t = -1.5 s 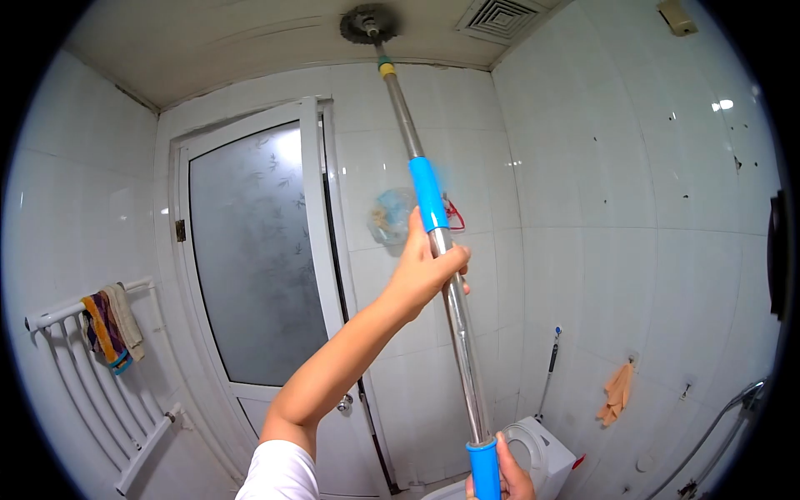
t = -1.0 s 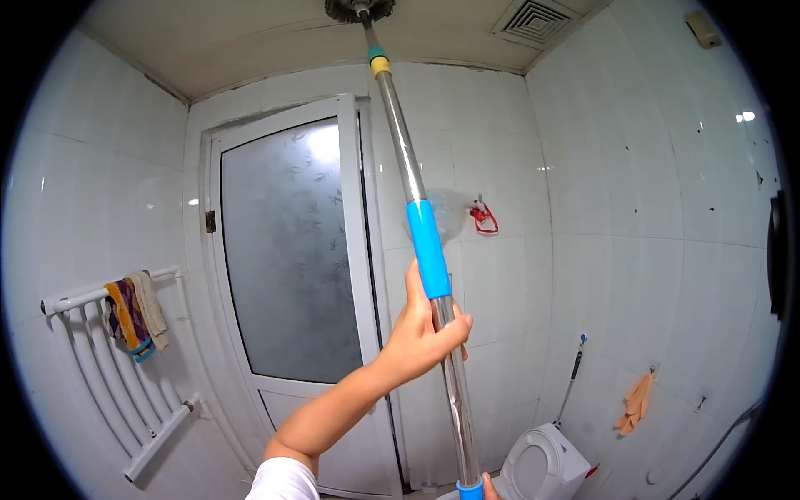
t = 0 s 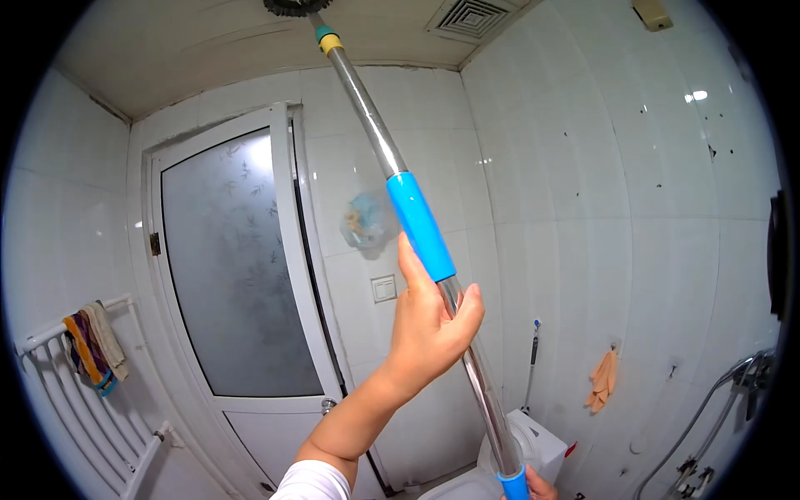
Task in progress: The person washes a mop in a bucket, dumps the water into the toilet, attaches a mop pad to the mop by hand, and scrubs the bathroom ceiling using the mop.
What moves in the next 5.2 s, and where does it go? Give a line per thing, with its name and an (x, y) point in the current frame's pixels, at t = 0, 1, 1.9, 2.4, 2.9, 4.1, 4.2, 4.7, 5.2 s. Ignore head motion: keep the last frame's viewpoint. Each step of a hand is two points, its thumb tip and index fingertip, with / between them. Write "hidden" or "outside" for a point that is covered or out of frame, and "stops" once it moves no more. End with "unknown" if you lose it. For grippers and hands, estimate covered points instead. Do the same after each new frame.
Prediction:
long-handled mop with blue grips: (435, 256) (522, 238) (520, 234) (423, 255) (350, 268) (245, 260) (239, 260) (215, 262) (195, 256)
left hand: (465, 290)/(415, 230) (550, 272)/(497, 227) (546, 273)/(515, 235) (449, 299)/(407, 253) (372, 309)/(339, 268) (268, 289)/(244, 261) (264, 294)/(238, 265) (257, 370)/(230, 326) (244, 346)/(213, 311)
right hand: outside/(513, 464) (539, 483)/(550, 450) (533, 485)/(559, 450) (463, 497)/(479, 471) outside/(434, 467) (346, 466)/(351, 430) (337, 461)/(342, 426) (291, 441)/(297, 411) (265, 408)/(274, 375)

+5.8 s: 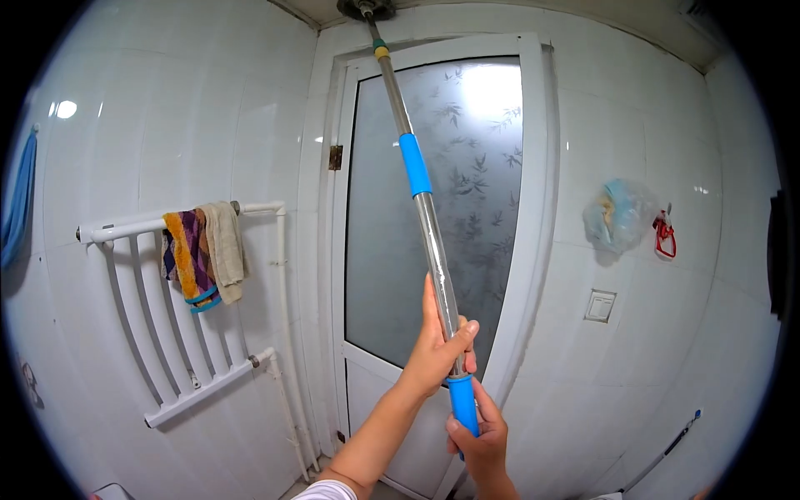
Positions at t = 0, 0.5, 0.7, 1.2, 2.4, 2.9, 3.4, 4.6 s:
long-handled mop with blue grips: (420, 184) (347, 183) (335, 180) (342, 167) (354, 139) (384, 127) (394, 134) (616, 230)
left hand: (477, 325)/(429, 277) (396, 293)/(367, 256) (378, 288)/(353, 251) (381, 232)/(381, 212) (399, 163)/(407, 169) (433, 166)/(436, 157) (447, 181)/(447, 164) (632, 326)/(633, 292)
right hand: (453, 424)/(471, 384) (390, 385)/(402, 350) (373, 382)/(387, 346) (404, 385)/(421, 347) (467, 375)/(473, 325) (496, 393)/(502, 339) (492, 410)/(508, 356) outside/(574, 486)

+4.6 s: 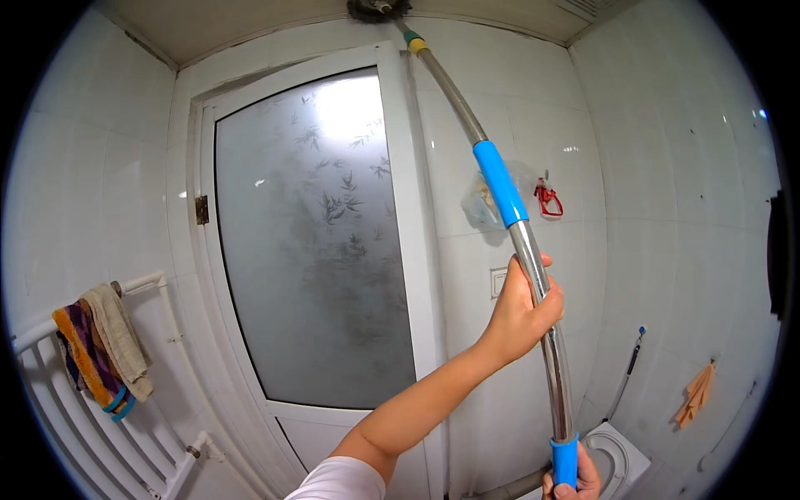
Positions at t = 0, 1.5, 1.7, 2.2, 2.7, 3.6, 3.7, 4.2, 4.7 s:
long-handled mop with blue grips: (511, 209) (379, 205) (346, 207) (319, 216) (259, 212) (204, 214) (205, 217) (265, 227) (391, 229)
left hand: (558, 290)/(547, 260) (436, 288)/(430, 261) (398, 286)/(393, 262) (364, 297)/(359, 272) (304, 279)/(300, 258) (248, 259)/(244, 248) (249, 265)/(244, 251) (315, 299)/(301, 274) (436, 310)/(418, 284)
right hand: (559, 483)/(569, 442) (486, 483)/(504, 447) (460, 479)/(476, 442) (428, 485)/(441, 447) (387, 464)/(393, 430) (328, 442)/(325, 403) (330, 444)/(327, 408) (395, 468)/(403, 438) (460, 482)/(473, 454)

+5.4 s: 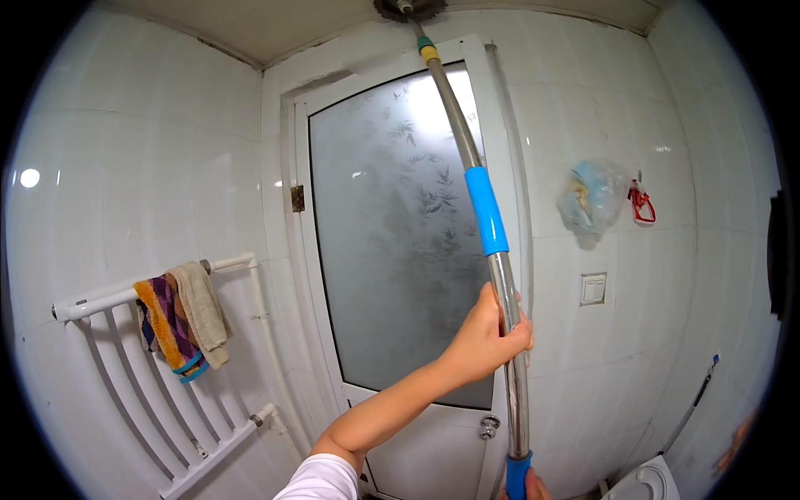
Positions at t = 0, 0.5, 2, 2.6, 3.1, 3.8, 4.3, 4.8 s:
long-handled mop with blue grips: (494, 236) (368, 221) (211, 249) (117, 258) (73, 290) hidden hidden (222, 331)
left hand: (525, 325)/(516, 299) (418, 291)/(402, 272) (279, 336)/(257, 305) (213, 365)/(184, 333) (151, 404)/(131, 370) unknown
right hand: (507, 492)/(523, 473) (453, 465)/(468, 438) (374, 487)/(382, 446) outside outside unknown

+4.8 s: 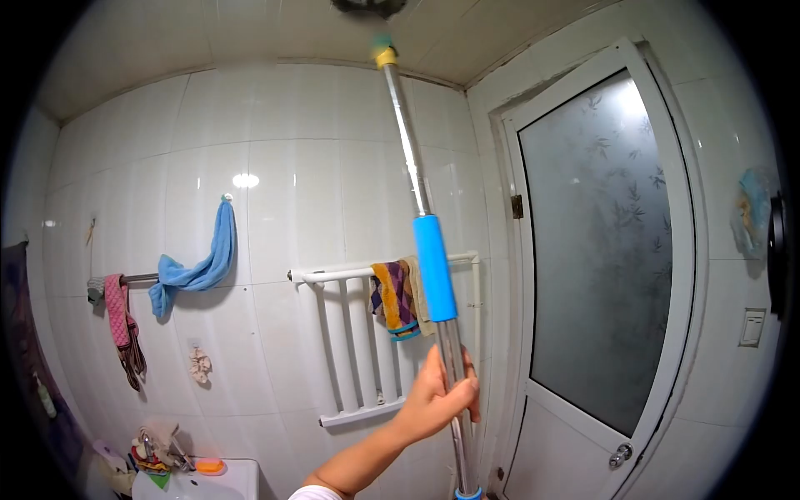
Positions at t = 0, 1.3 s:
long-handled mop with blue grips: (440, 297) (413, 255)
left hand: (473, 381)/(465, 358) (486, 336)/(475, 318)
right hand: outside/(462, 499) (486, 495)/(508, 474)

